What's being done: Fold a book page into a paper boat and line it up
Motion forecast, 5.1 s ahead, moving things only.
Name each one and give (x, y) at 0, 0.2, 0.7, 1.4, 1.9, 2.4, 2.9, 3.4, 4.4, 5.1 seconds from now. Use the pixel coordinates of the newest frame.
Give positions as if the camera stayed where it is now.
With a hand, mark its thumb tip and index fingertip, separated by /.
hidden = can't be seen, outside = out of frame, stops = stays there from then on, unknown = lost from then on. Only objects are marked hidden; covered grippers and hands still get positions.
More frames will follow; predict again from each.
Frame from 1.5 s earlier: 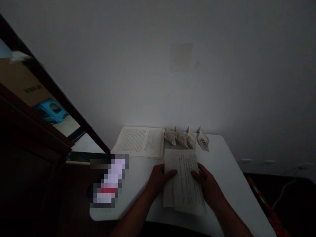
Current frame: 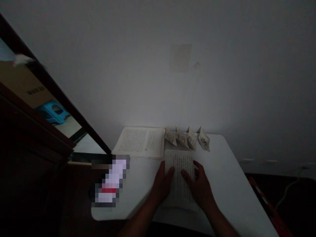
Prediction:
left hand: (173, 167)/(171, 160) (174, 168)/(173, 161) (173, 168)/(174, 162) (173, 168)/(175, 163) (173, 169)/(174, 163) (173, 168)/(174, 163) (172, 168)/(174, 163) (169, 165)/(174, 168) (167, 168)/(166, 175) (167, 168)/(166, 175)

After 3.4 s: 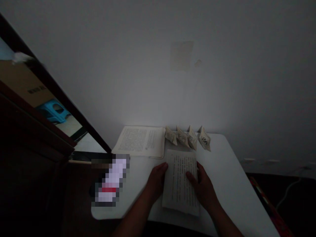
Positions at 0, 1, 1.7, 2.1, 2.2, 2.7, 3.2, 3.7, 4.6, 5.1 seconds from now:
left hand: (169, 165)/(174, 167) (167, 168)/(166, 174) (167, 168)/(166, 174) (167, 167)/(167, 174) (167, 168)/(168, 173) stops
right hand: (189, 171)/(192, 161) (187, 170)/(191, 160) (187, 171)/(191, 160) (187, 170)/(191, 160) (187, 169)/(193, 159) (180, 169)/(189, 168) (183, 170)/(192, 170) (195, 171)/(203, 175) (195, 172)/(193, 173) (196, 178)/(193, 172)

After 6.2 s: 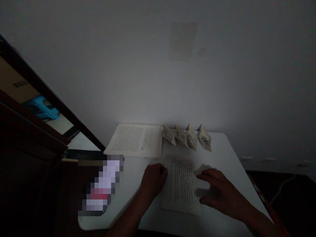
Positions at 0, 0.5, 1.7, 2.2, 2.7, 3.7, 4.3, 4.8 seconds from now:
printed book page: (180, 184) (185, 183) (185, 184) (185, 184) (185, 188) stops
left hand: (166, 169)/(165, 174) (176, 176)/(176, 177) (193, 194)/(194, 186) (193, 194)/(194, 187) (193, 185)/(190, 177) (195, 187)/(190, 175) stops
right hand: (202, 201)/(196, 178) (199, 191)/(196, 185) (202, 192)/(197, 172) (201, 189)/(197, 164) (196, 175)/(197, 177) (188, 157)/(193, 164) (200, 181)/(207, 190) (211, 201)/(219, 208)

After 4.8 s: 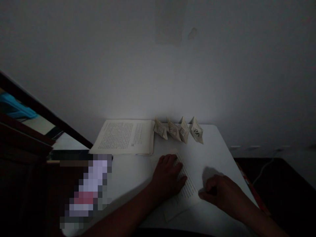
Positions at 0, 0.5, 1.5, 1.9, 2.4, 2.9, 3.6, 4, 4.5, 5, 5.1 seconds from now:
printed book page: (175, 184) (180, 183) (182, 182) (182, 180) (180, 180) (181, 181) (180, 167) (179, 176) (177, 176) stops
left hand: (185, 179)/(182, 168) (174, 174)/(174, 165) (173, 215)/(180, 172) (172, 213)/(178, 170) (167, 172)/(171, 163) (167, 171)/(167, 163) (160, 175)/(166, 176) (160, 201)/(170, 188) (166, 192)/(168, 169) (167, 192)/(166, 165) (167, 192)/(166, 165)
right hand: (202, 193)/(209, 198) (197, 186)/(196, 182) (199, 201)/(190, 170) (198, 191)/(192, 166) (196, 170)/(189, 159) (196, 168)/(189, 162) (206, 182)/(203, 183) (200, 197)/(196, 187) (192, 187)/(188, 172) stops

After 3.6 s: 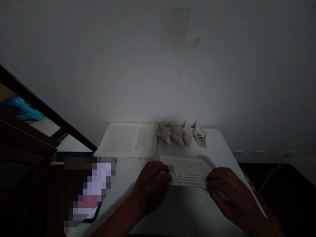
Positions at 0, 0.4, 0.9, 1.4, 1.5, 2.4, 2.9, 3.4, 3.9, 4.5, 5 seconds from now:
printed book page: (184, 172) (183, 180) (181, 180) (180, 180) (180, 180) (181, 180) (187, 185) (184, 185) (182, 194) (178, 193) (181, 190)
left hand: (165, 180)/(170, 181) (164, 206)/(174, 193) (170, 197)/(172, 174) (171, 197)/(169, 170) (171, 197)/(169, 169) (170, 195)/(169, 170) (168, 188)/(167, 166) (167, 166)/(166, 156) (165, 173)/(166, 156) (168, 170)/(165, 155) (168, 163)/(167, 167)
right hand: (211, 188)/(208, 189) (205, 203)/(200, 193) (196, 192)/(192, 177) (196, 192)/(192, 177) (196, 192)/(192, 177) (193, 172)/(190, 159) (192, 167)/(192, 171) (193, 170)/(190, 167) (188, 187)/(185, 171) (189, 183)/(187, 174) (176, 167)/(178, 170)

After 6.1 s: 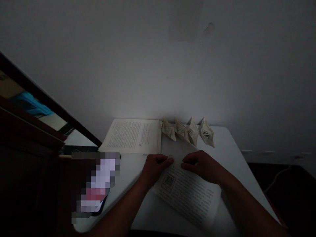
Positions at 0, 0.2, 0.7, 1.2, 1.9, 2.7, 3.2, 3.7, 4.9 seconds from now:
printed book page: (187, 191) (187, 191) (188, 191) (184, 182) (183, 180) (183, 178) (195, 188) (191, 185) (194, 174)
left hand: (174, 160)/(172, 166) (173, 160)/(172, 166) (173, 159)/(172, 164) (169, 155)/(168, 160) (167, 154)/(166, 159) (168, 154)/(167, 159) (181, 156)/(179, 161) (187, 152)/(182, 159) (178, 160)/(170, 155)
right hand: (183, 166)/(184, 170) (183, 166)/(183, 170) (184, 166)/(184, 171) (195, 170)/(196, 173) (198, 168)/(198, 167) (199, 170)/(200, 170) (189, 164)/(193, 169) (190, 154)/(192, 163) (210, 151)/(208, 159)

